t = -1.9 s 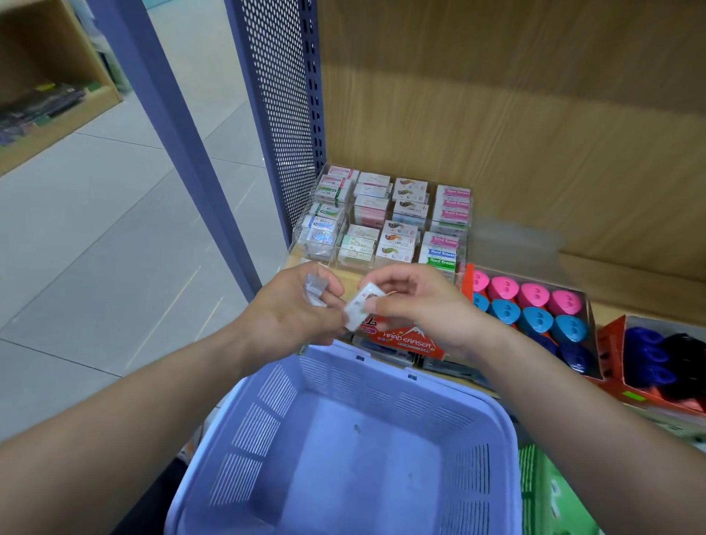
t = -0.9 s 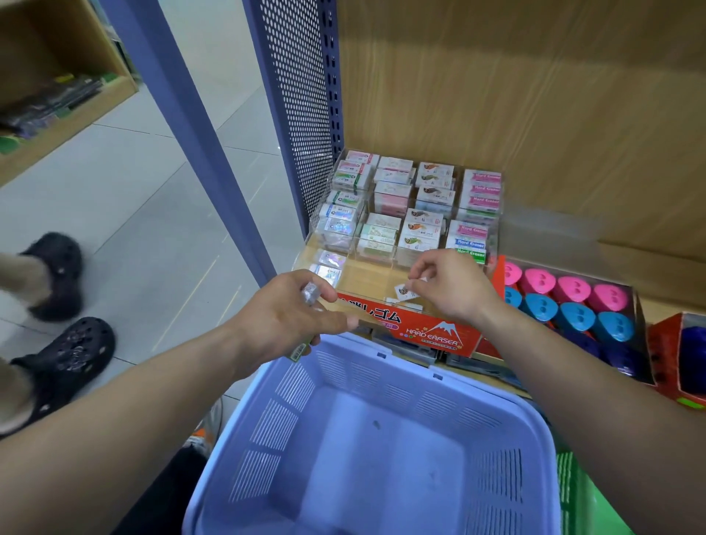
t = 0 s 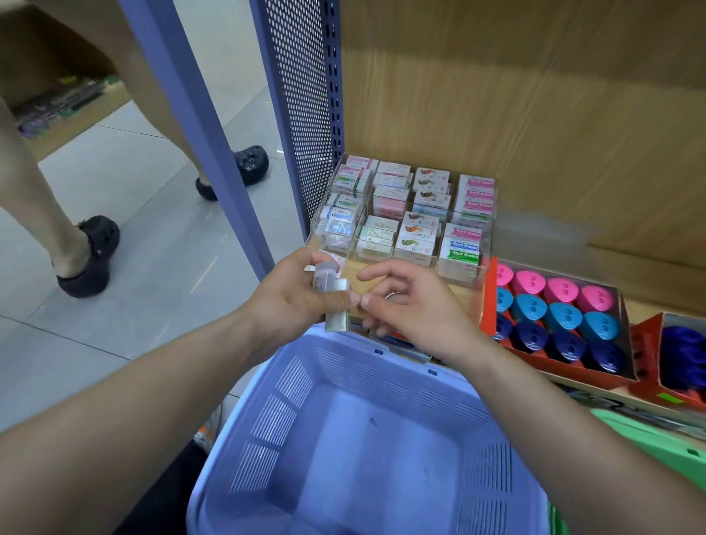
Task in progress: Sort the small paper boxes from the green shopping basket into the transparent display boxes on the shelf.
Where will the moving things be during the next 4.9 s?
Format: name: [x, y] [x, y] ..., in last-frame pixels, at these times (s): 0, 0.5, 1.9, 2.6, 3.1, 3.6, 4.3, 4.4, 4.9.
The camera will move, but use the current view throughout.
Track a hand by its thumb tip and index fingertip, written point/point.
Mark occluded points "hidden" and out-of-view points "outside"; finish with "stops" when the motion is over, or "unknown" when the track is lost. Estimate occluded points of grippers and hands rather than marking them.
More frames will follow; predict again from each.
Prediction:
pale green-white eraser box: [338, 309] [375, 293] [371, 231] stops
shiny wrapped eraser box: [323, 278] [324, 268] [315, 273] [320, 269] [347, 276] [353, 252] [333, 260] stops
left hand: [359, 299]/[340, 274] [356, 296]/[346, 262] [312, 288]/[312, 267] [310, 284]/[310, 264] [342, 293]/[330, 282] [310, 297]/[308, 272] [300, 306]/[301, 288] [331, 323]/[333, 304] outside/[619, 534]
right hand: [361, 301]/[358, 283] [376, 307]/[375, 276] [375, 229]/[373, 225] [389, 223]/[384, 226] [344, 297]/[347, 276] [359, 254]/[359, 246] [340, 260]/[335, 253] [379, 279]/[375, 270] outside

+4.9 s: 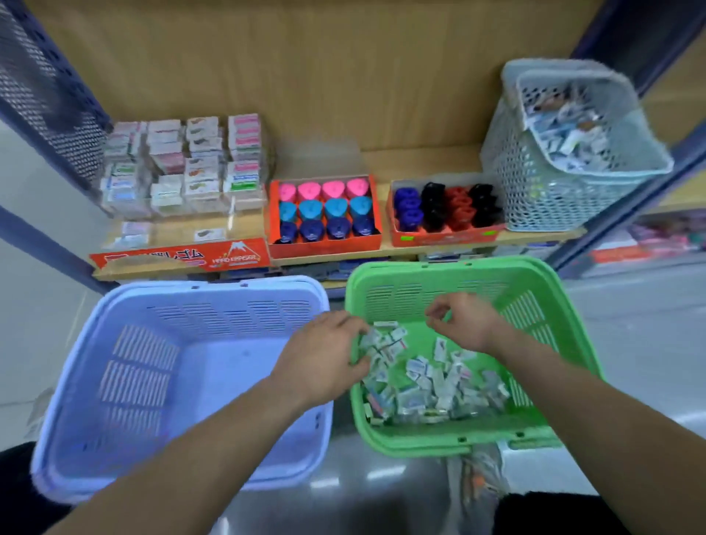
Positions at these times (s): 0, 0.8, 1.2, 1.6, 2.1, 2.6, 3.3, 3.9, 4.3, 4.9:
handful of white eraser boxes: hidden hidden hidden hidden [372, 376] [372, 387] [374, 387] [408, 323] [442, 275] [415, 284]
left hand: [368, 356]/[366, 330] [377, 350]/[373, 336] [374, 345]/[369, 342] [374, 344]/[370, 344] [373, 345]/[369, 344] [371, 346]/[368, 345] [371, 345]/[368, 345] [389, 338]/[381, 313] [435, 279]/[433, 277] [409, 278]/[415, 276]
right hand: [430, 322]/[430, 317] [370, 378]/[376, 327] [366, 383]/[374, 347] [362, 384]/[364, 365] [373, 412]/[364, 362] [376, 415]/[359, 366] [380, 412]/[364, 366] [406, 345]/[406, 315] [435, 300]/[434, 259] [426, 287]/[416, 270]

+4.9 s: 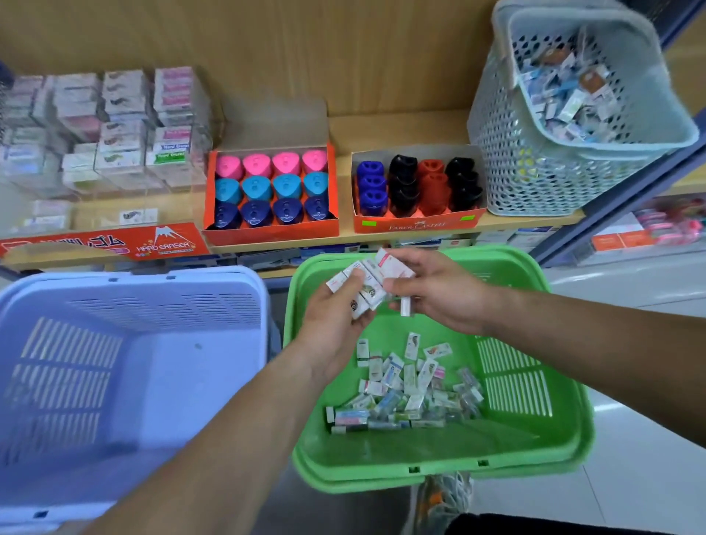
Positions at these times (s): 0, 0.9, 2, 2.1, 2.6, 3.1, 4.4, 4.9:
handful of white eraser boxes: [370, 281] [359, 303] outside outside outside outside outside outside
white eraser box with green picture: [406, 304] [406, 319] [176, 214] [150, 214] [103, 195] [115, 200] stops
white eraser box with pink stripe: hidden hidden hidden hidden hidden hidden [113, 230] [79, 241]
left hand: [362, 274]/[370, 271] [381, 291]/[368, 291] [38, 311]/[27, 276] outside outside outside outside outside
right hand: [381, 286]/[371, 265] [398, 330]/[369, 285] [200, 212]/[186, 201] [182, 209]/[165, 198] [123, 190]/[112, 185] [130, 186]/[132, 193] [50, 220]/[16, 216] [26, 249]/[17, 232]

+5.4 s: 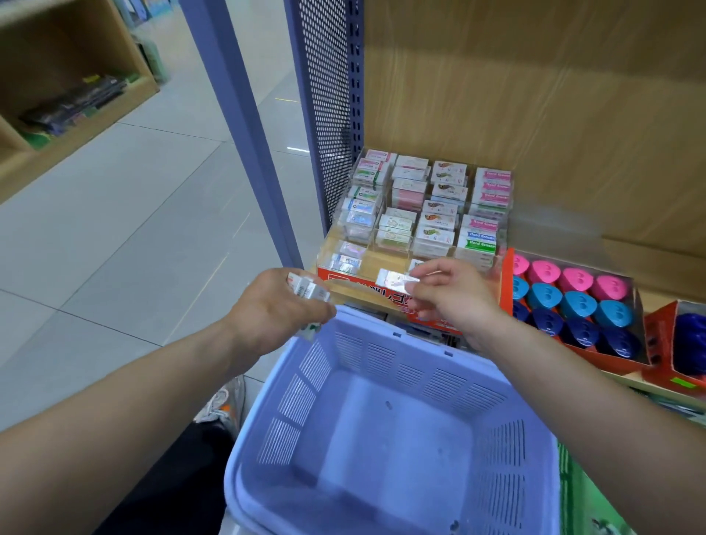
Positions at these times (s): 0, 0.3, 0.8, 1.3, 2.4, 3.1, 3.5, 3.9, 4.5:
handful of white eraser boxes: [308, 298] [268, 277] [270, 273] [309, 269] [308, 294] [272, 284] [285, 279] [333, 283] [327, 270]
white eraser box with pink stripe: [396, 281] [351, 246] [340, 258] hidden [345, 258] stops
white eraser box with green stripe: hidden hidden hidden [352, 275] [381, 300] [350, 241] [352, 247] stops
left hand: [332, 313]/[324, 302] [298, 283]/[288, 274] [302, 267]/[290, 259] [347, 275]/[339, 254] [342, 303]/[327, 282] [304, 284]/[288, 276] [317, 298]/[302, 275] [364, 316]/[353, 282] [360, 280]/[357, 264]
right hand: [406, 289]/[413, 277] [354, 243]/[357, 238] [342, 247]/[335, 243] [351, 292]/[358, 260] [394, 305]/[386, 293] [349, 234]/[358, 236] [353, 250]/[348, 252] [348, 281]/[353, 277] [382, 279]/[382, 270]

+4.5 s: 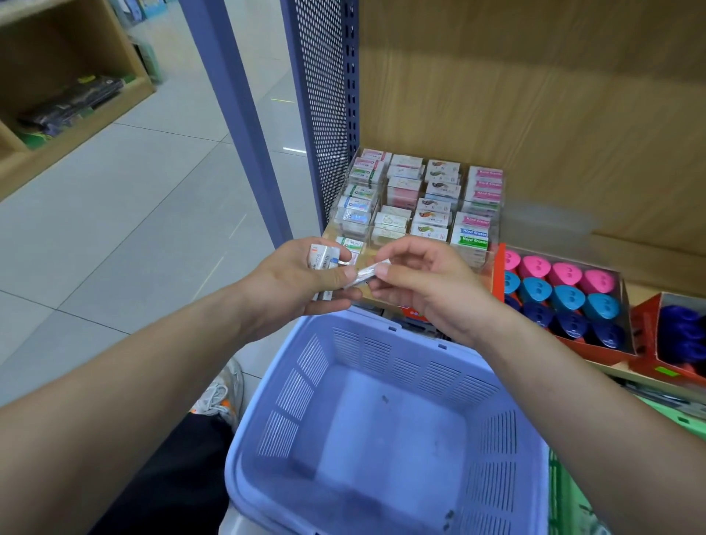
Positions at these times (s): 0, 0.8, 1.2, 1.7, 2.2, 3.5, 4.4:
handful of white eraser boxes: [324, 265] [343, 291] [344, 280] [357, 283] hidden hidden hidden
white eraser box with picture: [370, 271] [443, 286] [415, 274] hidden hidden hidden hidden
white eraser box with blue stripe: hidden hidden hidden [368, 284] [393, 280] [344, 247] [339, 252]
white eraser box with dark print: hidden hidden hidden hidden [353, 272] [282, 270] [325, 266]
left hand: [356, 273]/[353, 259] [362, 310]/[360, 298] [361, 299]/[355, 285] [372, 306]/[369, 280] [386, 295]/[379, 281] [283, 281]/[284, 271] [316, 275]/[312, 259]
right hand: [377, 273]/[377, 264] [450, 294]/[448, 279] [421, 268]/[417, 265] [401, 266]/[395, 264] [398, 287]/[403, 277] [347, 245]/[348, 239] [341, 270]/[339, 255]

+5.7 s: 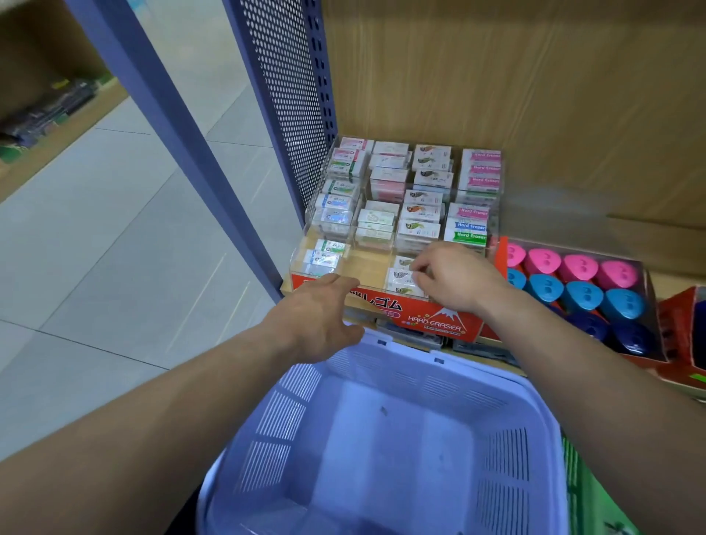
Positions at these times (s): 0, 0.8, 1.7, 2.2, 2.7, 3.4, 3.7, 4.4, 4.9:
left hand: [364, 324]/[359, 272] outside/[649, 502] outside/[622, 525] outside/[623, 526] outside/[621, 526] outside/[675, 484] outside outside outside
right hand: [413, 272]/[414, 278] outside/[684, 504] outside/[571, 531] outside outside outside/[696, 522] outside outside outside

